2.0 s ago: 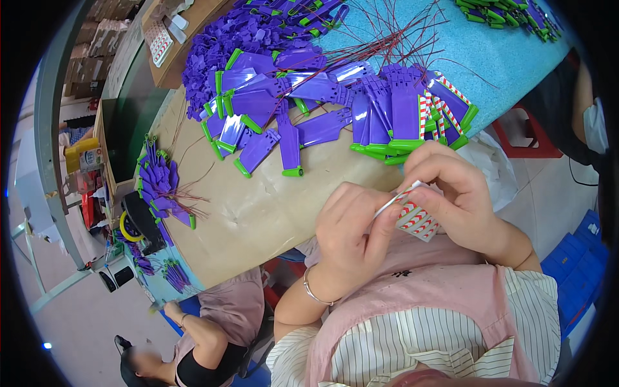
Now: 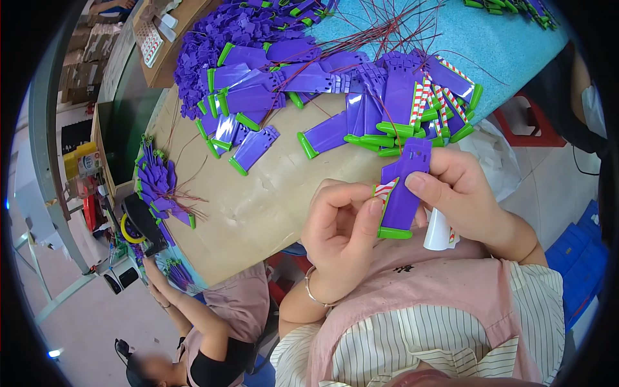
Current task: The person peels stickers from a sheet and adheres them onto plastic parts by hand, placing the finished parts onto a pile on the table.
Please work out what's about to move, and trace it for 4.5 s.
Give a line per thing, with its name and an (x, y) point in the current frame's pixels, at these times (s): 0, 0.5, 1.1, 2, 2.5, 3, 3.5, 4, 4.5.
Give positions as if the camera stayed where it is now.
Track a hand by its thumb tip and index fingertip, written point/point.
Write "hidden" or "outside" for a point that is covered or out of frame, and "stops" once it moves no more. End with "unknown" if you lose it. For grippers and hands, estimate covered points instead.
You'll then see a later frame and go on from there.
white sticker sheet: (440, 230) (435, 230) (454, 215) (442, 218) (430, 226) (407, 223) (373, 210) (387, 215) (441, 226)
purple plastic wing with green tip: (402, 192) (416, 191) (417, 173) (401, 106) stops
red and white striped sticker: (385, 193) (391, 198) (423, 195) (418, 103) stops
red and white striped sticker: hidden hidden hidden hidden hidden hidden (350, 208) (370, 193) (301, 100)
left hand: (375, 204)/(366, 188) (385, 212)/(378, 190) (407, 211)/(395, 180) unknown
right hand: (410, 181)/(401, 189) (427, 199)/(413, 189) (445, 175)/(439, 148) (439, 164)/(425, 156) (422, 177)/(410, 174) (409, 177)/(394, 150) (380, 204)/(382, 196) (388, 196)/(383, 192) (418, 194)/(407, 200)

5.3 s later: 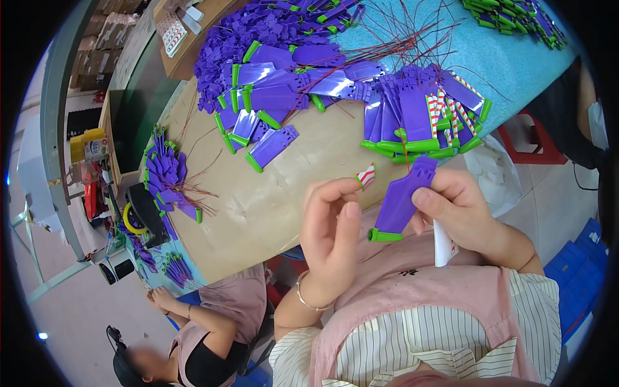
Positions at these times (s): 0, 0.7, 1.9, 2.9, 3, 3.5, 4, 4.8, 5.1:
white sticker sheet: (443, 243) (444, 244) (436, 240) (357, 202) (368, 225) (376, 224) (408, 234) (413, 238) (409, 241)
purple plastic wing with green tip: (401, 201) (405, 202) (396, 193) (346, 148) stops
purple plastic wing with green tip: (271, 147) (271, 147) (271, 147) (271, 147) (271, 147) (271, 147) (295, 162) (369, 201) (370, 199)
red and white striped sticker: (366, 177) (387, 207) (405, 213) (358, 150) stops
red and white striped sticker: hidden hidden hidden (355, 203) (348, 204) (365, 239) (361, 226) (353, 203) (353, 200)
left hand: (358, 209)/(352, 187) (379, 209)/(369, 200) (397, 215)/(379, 194) (342, 201)/(331, 190) (347, 208)/(337, 200) (344, 242)/(351, 229) (294, 182)/(265, 159) (342, 207)/(336, 196) (345, 209)/(334, 193)
right hand: (411, 195)/(406, 210) (411, 191)/(416, 211) (417, 212)/(418, 194) (368, 201)/(370, 195) (363, 204)/(366, 196) (369, 192)/(367, 193) (372, 185)/(358, 182) (376, 187)/(372, 201) (377, 192)/(371, 203)

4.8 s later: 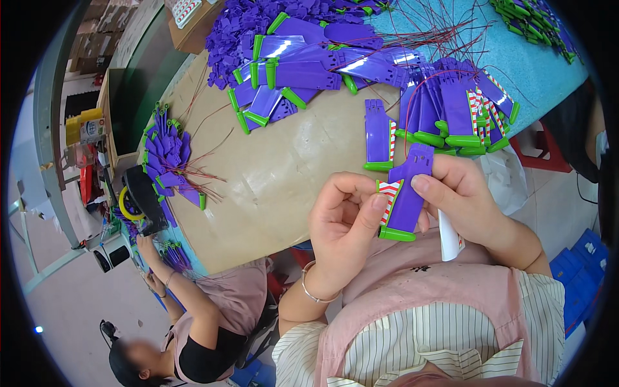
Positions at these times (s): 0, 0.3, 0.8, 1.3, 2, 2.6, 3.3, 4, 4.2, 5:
white sticker sheet: (449, 236) (445, 238) (446, 237) (442, 239) (438, 224) (422, 219) (464, 237) (463, 242) (461, 243) (458, 246)
purple plastic wing with green tip: (406, 194) (406, 193) (409, 186) (403, 189) (377, 136) stops
purple plastic wing with green tip: (302, 74) (302, 74) (302, 74) (302, 74) (302, 74) (302, 74) (299, 65) (418, 193) stops
red and white striped sticker: (389, 196) (386, 192) (388, 190) (414, 205) (391, 142) stops
red and white striped sticker: hidden hidden hidden hidden hidden (400, 196) (278, 67) (408, 192) (406, 194) (402, 196)
left hand: (379, 199)/(372, 187) (379, 202)/(368, 184) (380, 209)/(373, 193) (400, 216)/(385, 196) (417, 228)/(416, 215) (395, 199)/(390, 190) (289, 105)/(282, 68) (387, 193)/(381, 183) (388, 196)/(377, 186) (386, 200)/(375, 191)
right hand: (415, 180)/(407, 195) (416, 186)/(407, 197) (433, 185)/(419, 180) (421, 204)/(421, 186) (422, 192)/(417, 167) (415, 194)/(411, 193) (428, 186)/(418, 196) (427, 185)/(422, 204) (425, 187)/(422, 207) (422, 189)/(418, 208)

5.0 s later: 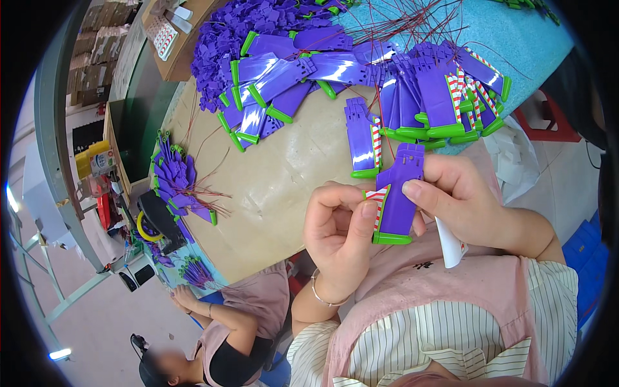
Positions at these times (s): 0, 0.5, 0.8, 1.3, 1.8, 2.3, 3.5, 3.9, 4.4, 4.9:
white sticker sheet: (451, 244) (445, 246) (446, 240) (442, 246) (457, 242) (401, 208) (456, 234) (454, 235) (454, 240) (443, 251)
purple plastic wing with green tip: (399, 196) (404, 198) (410, 189) (393, 197) (357, 136) (357, 130) stops
purple plastic wing with green tip: (280, 79) (280, 79) (280, 79) (280, 79) (280, 79) (280, 79) (297, 107) (398, 192) (401, 195) (402, 202)
red and white striped sticker: (376, 202) (375, 204) (383, 196) (406, 220) (374, 141) (373, 134) stops
red and white striped sticker: hidden hidden hidden hidden hidden (388, 207) hidden (362, 188) (380, 201) (363, 220)
left hand: (370, 204)/(358, 196) (382, 207)/(362, 176) (380, 213)/(371, 194) (397, 224)/(375, 199) (379, 191)/(359, 161) (373, 206)/(363, 194) (310, 134)/(284, 105) (353, 189)/(348, 177) (370, 203)/(359, 194) (381, 203)/(366, 178)
right hand: (406, 188)/(406, 208) (412, 205)/(404, 215) (420, 199)/(403, 197) (417, 218)/(419, 199) (428, 185)/(422, 110) (407, 199)/(403, 188) (411, 184)/(397, 189) (408, 179)/(399, 196) (411, 181)/(406, 203) (409, 212)/(400, 218)

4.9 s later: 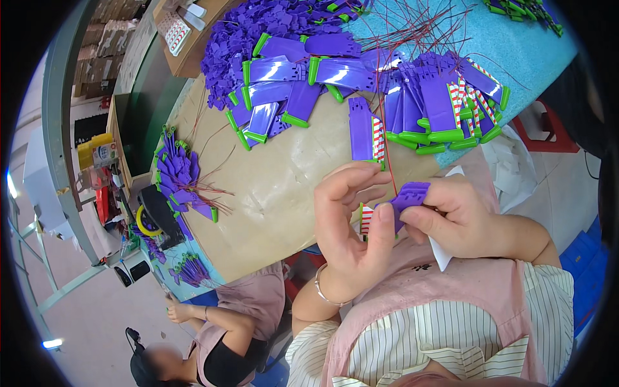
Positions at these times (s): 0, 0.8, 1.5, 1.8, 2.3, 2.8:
white sticker sheet: (442, 250) (449, 245) (411, 217) (414, 227) (426, 218) (470, 239)
purple plastic wing with green tip: (404, 201) (402, 191) (366, 136) stops
purple plastic wing with green tip: (340, 73) (340, 73) (340, 73) (340, 73) (340, 73) (357, 76)
red and white striped sticker: (367, 219) (405, 214) (381, 139) stops
red and white striped sticker: hidden hidden (410, 222) (382, 207) (353, 117) (323, 49)
left hand: (385, 202)/(371, 177) (393, 223)/(382, 202) (394, 217)/(385, 202) (391, 215)/(379, 199) (391, 231)/(409, 231) (326, 98)/(326, 54)
right hand: (410, 212)/(402, 218) (421, 210)/(416, 189) (416, 201)/(409, 180) (406, 209)/(410, 199) (416, 191)/(412, 194) (428, 195)/(417, 202)

